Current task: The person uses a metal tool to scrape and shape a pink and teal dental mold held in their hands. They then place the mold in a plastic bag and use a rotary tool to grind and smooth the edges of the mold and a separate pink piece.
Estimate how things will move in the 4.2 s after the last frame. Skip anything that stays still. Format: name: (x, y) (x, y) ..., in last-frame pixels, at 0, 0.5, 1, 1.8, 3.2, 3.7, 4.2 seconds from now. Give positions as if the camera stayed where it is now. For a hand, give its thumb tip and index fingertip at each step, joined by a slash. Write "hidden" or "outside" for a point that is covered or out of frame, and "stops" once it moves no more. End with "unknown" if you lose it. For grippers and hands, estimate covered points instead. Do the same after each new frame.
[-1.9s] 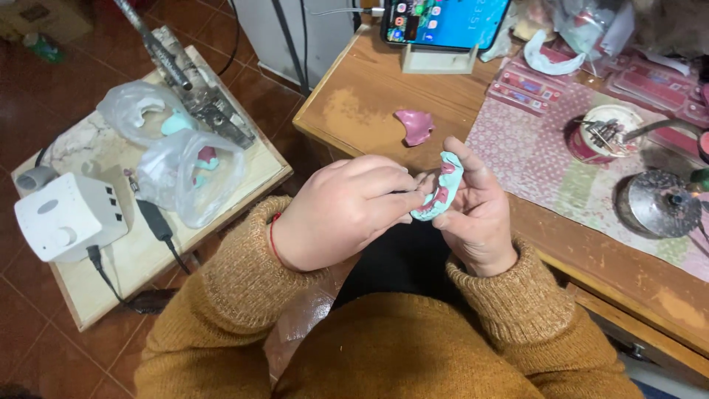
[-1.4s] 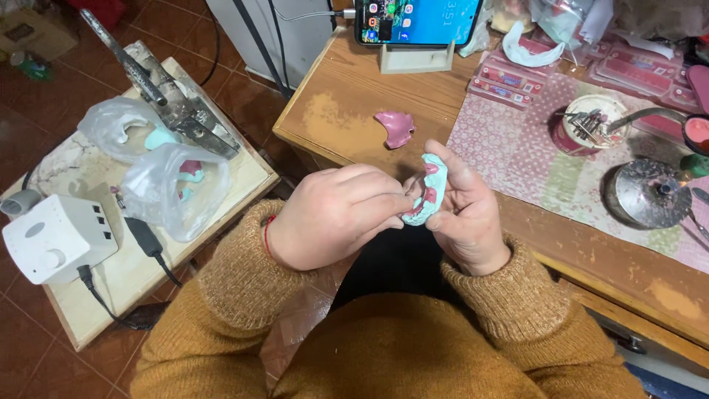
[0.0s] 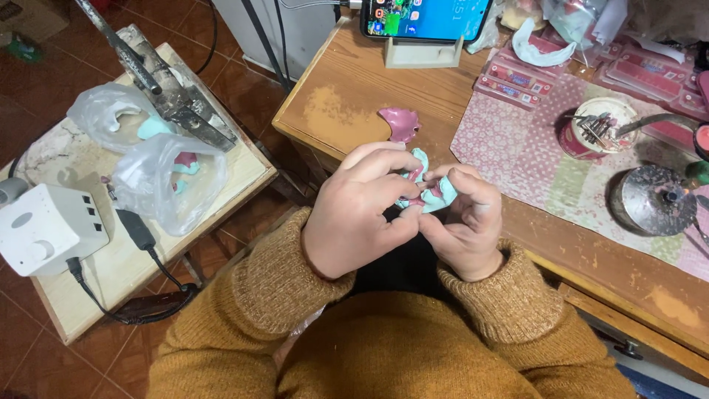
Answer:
teal dental mold: (432, 196) (432, 200) (437, 200) (439, 204) (430, 185) (214, 233) hidden
thin pink U-shaped denture piece: (415, 198) (418, 202) (431, 204) (447, 207) (361, 128) stops
left hand: (415, 207)/(416, 189) (416, 208)/(415, 187) (421, 228)/(417, 179) (414, 237)/(423, 219) (364, 197)/(358, 149) (238, 241)/(230, 225) (150, 103)/(155, 108)
right hand: (414, 215)/(453, 176) (417, 218)/(453, 181) (436, 216)/(461, 141) (454, 225)/(443, 151) (449, 196)/(479, 152) (309, 269)/(302, 200) (340, 237)/(332, 190)

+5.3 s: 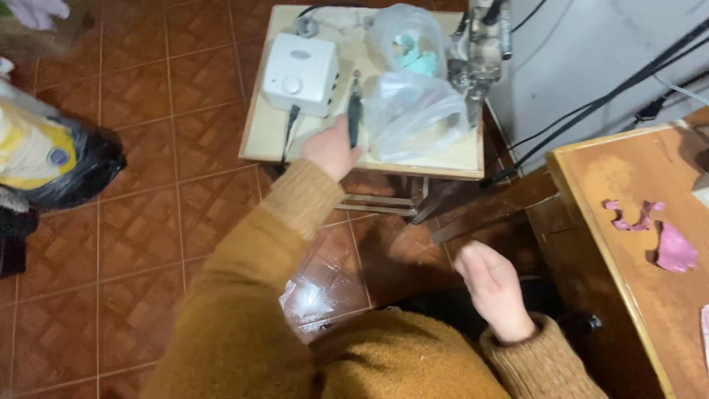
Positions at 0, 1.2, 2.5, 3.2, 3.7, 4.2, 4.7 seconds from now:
pink denture palate plate: (675, 248) (675, 248) (675, 248) (675, 248) (675, 248) (685, 266) (633, 201)
rotary tool handpiece: (354, 114) (490, 223) (467, 233) (487, 229) (566, 279) (621, 329) (600, 303)
left hand: (360, 150)/(341, 124) (332, 82)/(329, 51) (303, 87)/(294, 68) (307, 93)/(294, 71) (538, 170)/(547, 141) (690, 258)/outside (625, 199)/(656, 188)
right hand: (469, 253)/(467, 273) (481, 202)/(467, 221) (467, 214)/(448, 236) (479, 215)/(465, 234) (584, 263)/(540, 273) (642, 324)/(586, 316) (623, 292)/(591, 277)

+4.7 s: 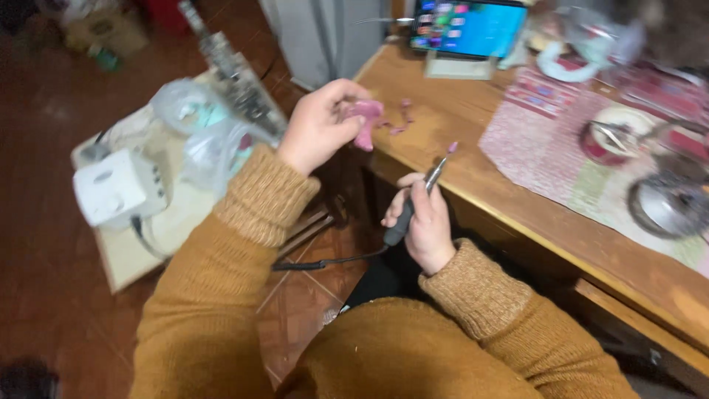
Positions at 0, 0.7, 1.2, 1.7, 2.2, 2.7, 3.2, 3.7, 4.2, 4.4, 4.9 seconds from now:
pink denture palate plate: (364, 120) (219, 214) (223, 215) (225, 219) (231, 219) (234, 217) (241, 218) (244, 220) stops
rotary tool handpiece: (415, 199) (232, 191) (241, 199) (248, 198) (247, 206) (250, 200) (260, 211) (268, 204) (264, 207) (268, 205) (272, 207)
left hand: (363, 122)/(371, 101) (199, 218)/(191, 205) (205, 216)/(196, 204) (210, 216)/(206, 207) (218, 217)/(213, 209) (220, 214)/(215, 204) (223, 215)/(218, 206) (229, 218)/(227, 206) (224, 219)/(224, 208) (223, 221)/(225, 213) (230, 223)/(230, 215)
right hand: (420, 181)/(401, 186) (225, 203)/(223, 201) (229, 206)/(225, 206) (243, 206)/(238, 211) (239, 209)/(240, 221) (245, 206)/(246, 212) (242, 222)/(252, 220) (255, 216)/(257, 213) (244, 225)/(266, 208) (250, 228)/(275, 206) (257, 225)/(266, 212)

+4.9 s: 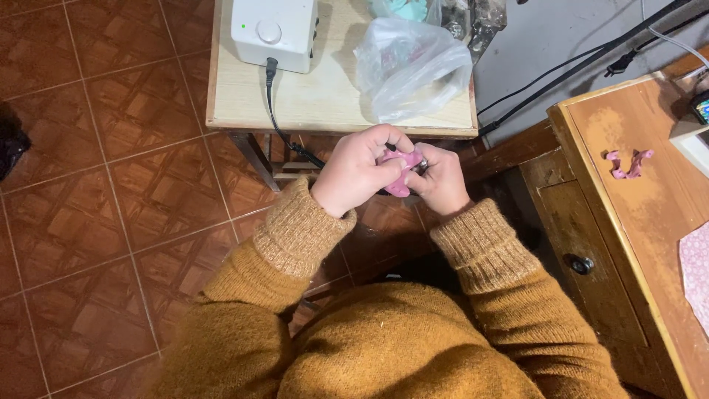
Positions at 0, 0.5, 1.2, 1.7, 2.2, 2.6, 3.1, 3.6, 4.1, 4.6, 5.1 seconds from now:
pink denture palate plate: (400, 170) (402, 152) (410, 153) (413, 149) (414, 148) (411, 148) (412, 155) (410, 160) (402, 155) (408, 169) (407, 173)
rotary tool handpiece: (422, 165) (431, 168) (430, 174) (431, 172) (432, 171) (431, 169) (428, 168) (436, 160) (447, 155) (440, 169) (438, 173)
left hand: (404, 164)/(409, 156) (400, 150)/(408, 125) (406, 146)/(416, 123) (411, 143)/(419, 121) (411, 143)/(419, 121) (410, 142)/(418, 120) (409, 147)/(424, 128) (408, 155)/(421, 138) (403, 153)/(403, 134) (410, 160)/(418, 152) (411, 166)/(425, 155)
right hand: (397, 172)/(409, 165) (410, 175)/(416, 173) (406, 179)/(404, 173) (409, 171)/(405, 172) (412, 172)/(404, 169) (407, 173)/(416, 172) (405, 186)/(413, 167) (401, 192)/(425, 160) (416, 171)/(433, 160) (411, 180)/(434, 172) (414, 190)/(435, 177)

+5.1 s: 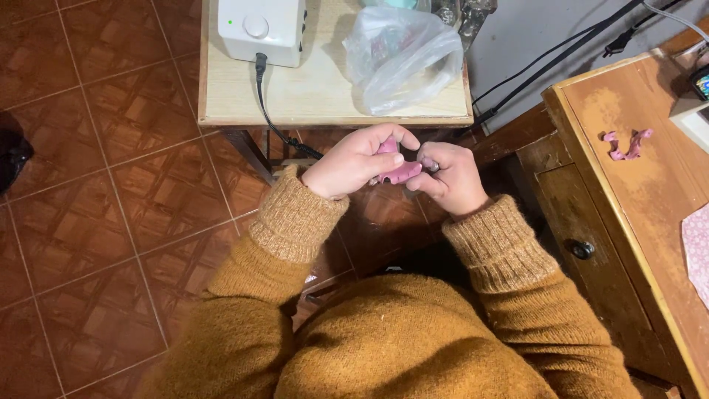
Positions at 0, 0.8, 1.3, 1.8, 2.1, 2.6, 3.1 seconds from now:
pink denture palate plate: (398, 166) (402, 164) (409, 167) (412, 173) (412, 172) (413, 172) (413, 164)
left hand: (401, 159)/(415, 148) (407, 157)/(422, 147) (409, 162)/(412, 158) (409, 164)/(409, 164) (411, 162)/(413, 161) (412, 162)/(411, 162) (412, 163)/(422, 156)
right hand: (405, 183)/(428, 170) (409, 180)/(419, 172) (411, 171)/(415, 171) (403, 183)/(422, 177) (407, 179)/(421, 178) (409, 184)/(424, 169) (419, 174)/(428, 169)

